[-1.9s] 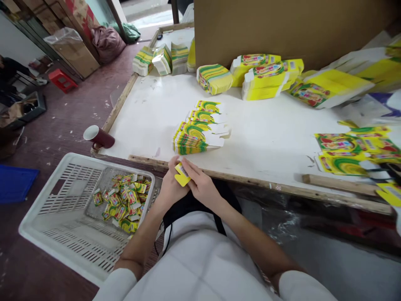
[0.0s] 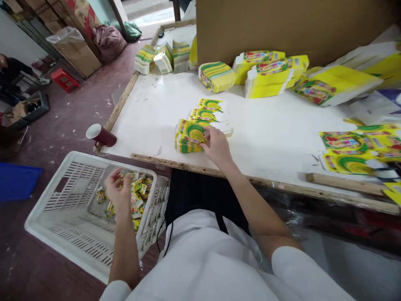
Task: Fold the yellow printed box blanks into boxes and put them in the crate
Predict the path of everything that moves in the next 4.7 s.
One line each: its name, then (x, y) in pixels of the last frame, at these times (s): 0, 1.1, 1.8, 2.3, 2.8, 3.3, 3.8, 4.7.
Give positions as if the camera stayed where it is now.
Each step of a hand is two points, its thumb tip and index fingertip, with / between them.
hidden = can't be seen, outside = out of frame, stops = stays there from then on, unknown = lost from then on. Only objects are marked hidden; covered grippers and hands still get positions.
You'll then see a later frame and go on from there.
yellow printed box blank: (197, 132) (185, 172) (190, 175) (193, 174) (188, 166) (183, 172) (160, 170) hidden
yellow printed box blank: hidden hidden hidden hidden hidden hidden (197, 133) (166, 168)
left hand: (129, 175)/(119, 171) (184, 191)/(172, 151) (197, 187)/(182, 162) (193, 185)/(188, 170) (189, 175)/(169, 160) (177, 168)/(164, 160) (152, 169)/(143, 164) (144, 165)/(167, 154)
right hand: (201, 143)/(201, 131) (196, 171)/(188, 173) (193, 164)/(192, 171) (187, 170)/(185, 166) (200, 165)/(194, 150) (194, 180)/(188, 173) (186, 162)/(189, 140) (173, 186)/(175, 170)

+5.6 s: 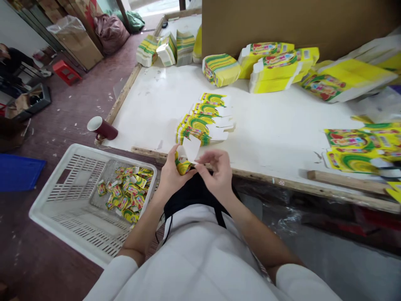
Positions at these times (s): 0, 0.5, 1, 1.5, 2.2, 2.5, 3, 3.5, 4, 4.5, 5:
yellow printed box blank: (185, 160) (187, 163) (188, 164) (181, 157) (184, 162) (170, 164) hidden hidden hidden hidden hidden
yellow printed box blank: hidden hidden hidden hidden hidden hidden (192, 129) (165, 162) (182, 163) (185, 161) (188, 165)
left hand: (194, 171)/(180, 146) (192, 172)/(182, 155) (191, 175)/(189, 158) (182, 166)/(175, 156) (180, 157)/(180, 159) (164, 161)/(164, 162) (145, 168)/(136, 162) (149, 157)/(167, 155) (176, 172)/(161, 141) (194, 172)/(180, 151) (193, 173)/(181, 153)
right hand: (195, 165)/(201, 155) (199, 165)/(189, 158) (185, 175)/(183, 153) (195, 163)/(189, 152) (195, 168)/(190, 162) (184, 171)/(183, 148) (195, 141)/(199, 130) (172, 183)/(174, 164) (196, 159)/(187, 159) (195, 165)/(205, 151) (200, 155)/(197, 154)

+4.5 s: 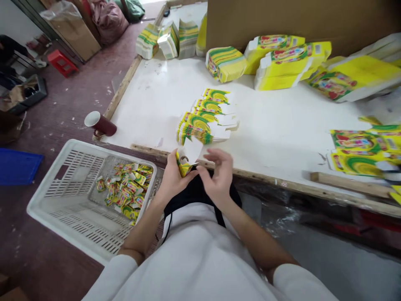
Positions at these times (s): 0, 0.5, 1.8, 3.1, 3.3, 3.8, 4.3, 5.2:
yellow printed box blank: (186, 161) (189, 164) (185, 159) (136, 167) hidden hidden hidden hidden
yellow printed box blank: hidden hidden hidden (198, 122) (196, 127) (163, 159) (178, 163) (192, 168)
left hand: (195, 171)/(181, 150) (194, 173)/(182, 152) (184, 165)/(171, 155) (132, 168)/(127, 163) (122, 171)/(112, 165) (155, 151)/(167, 147) (172, 161)/(173, 158) (198, 178)/(189, 153)
right hand: (197, 165)/(207, 151) (202, 154)/(199, 153) (195, 164)/(193, 147) (196, 144)/(201, 127) (204, 137)/(204, 125) (172, 181)/(174, 162) (189, 167)/(187, 162) (193, 158)/(190, 157)

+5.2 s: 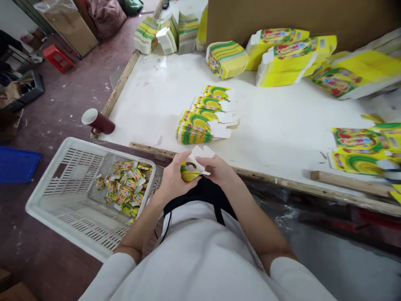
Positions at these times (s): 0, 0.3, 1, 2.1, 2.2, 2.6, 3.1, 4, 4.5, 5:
yellow printed box blank: (192, 167) (190, 164) (188, 163) (184, 157) (180, 158) hidden hidden hidden hidden hidden
yellow printed box blank: hidden hidden hidden hidden hidden (198, 121) (164, 162) (185, 155) (191, 159) (194, 167)
left hand: (199, 177)/(190, 152) (194, 172)/(183, 159) (194, 170)/(178, 150) (179, 159)/(168, 149) (173, 160)/(162, 150) (128, 164)/(113, 157) (151, 157)/(169, 152) (174, 158)/(173, 150) (194, 169)/(185, 148) (201, 175)/(190, 158)
right hand: (194, 158)/(190, 155) (196, 169)/(190, 160) (198, 163)/(188, 150) (194, 162)/(187, 156) (188, 163)/(187, 144) (206, 133)/(207, 120) (175, 188)/(178, 165) (198, 156)/(192, 154) (205, 157)/(207, 138) (209, 163)/(195, 162)

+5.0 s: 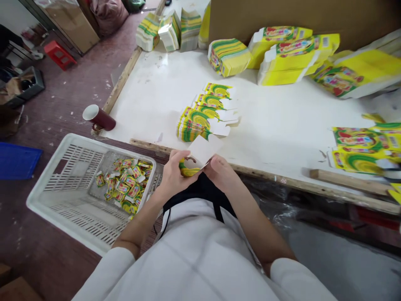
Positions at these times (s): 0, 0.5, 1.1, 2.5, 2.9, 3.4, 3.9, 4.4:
yellow printed box blank: (193, 162) (195, 162) (187, 159) (193, 155) (188, 157) (185, 156) hidden hidden
yellow printed box blank: hidden hidden hidden hidden hidden hidden (197, 118) (159, 153)
left hand: (200, 171)/(189, 153) (195, 170)/(192, 157) (192, 169)/(185, 151) (194, 165)/(180, 141) (183, 155)/(173, 144) (182, 153)/(178, 149) (121, 166)/(110, 163) (145, 146)/(167, 142)
right hand: (208, 158)/(194, 158) (195, 159)/(192, 155) (193, 165)/(186, 155) (201, 161)/(193, 155) (202, 163)/(191, 160) (192, 164)/(194, 145) (204, 131)/(204, 121) (171, 178)/(173, 159)

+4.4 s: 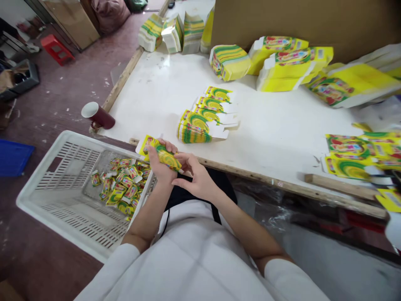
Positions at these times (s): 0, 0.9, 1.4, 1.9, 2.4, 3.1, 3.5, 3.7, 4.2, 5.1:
yellow printed box blank: (162, 154) (189, 158) (191, 162) (194, 158) (186, 164) (192, 160) (194, 161) (195, 164) (116, 158) (116, 157)
yellow printed box blank: hidden hidden hidden hidden hidden hidden hidden hidden (199, 122) (176, 154)
left hand: (148, 146)/(169, 143) (196, 174)/(187, 146) (199, 171)/(189, 146) (197, 167)/(190, 149) (194, 170)/(190, 153) (194, 170)/(189, 146) (193, 170)/(191, 147) (195, 174)/(192, 150) (137, 159)/(117, 146) (155, 158)/(175, 144)
right hand: (172, 179)/(175, 160) (196, 162)/(186, 162) (201, 151)/(197, 154) (198, 158)/(193, 155) (193, 167)/(184, 157) (199, 165)/(192, 161) (198, 168)/(192, 164) (195, 172)/(192, 161) (208, 134)/(210, 121) (183, 170)/(188, 154)

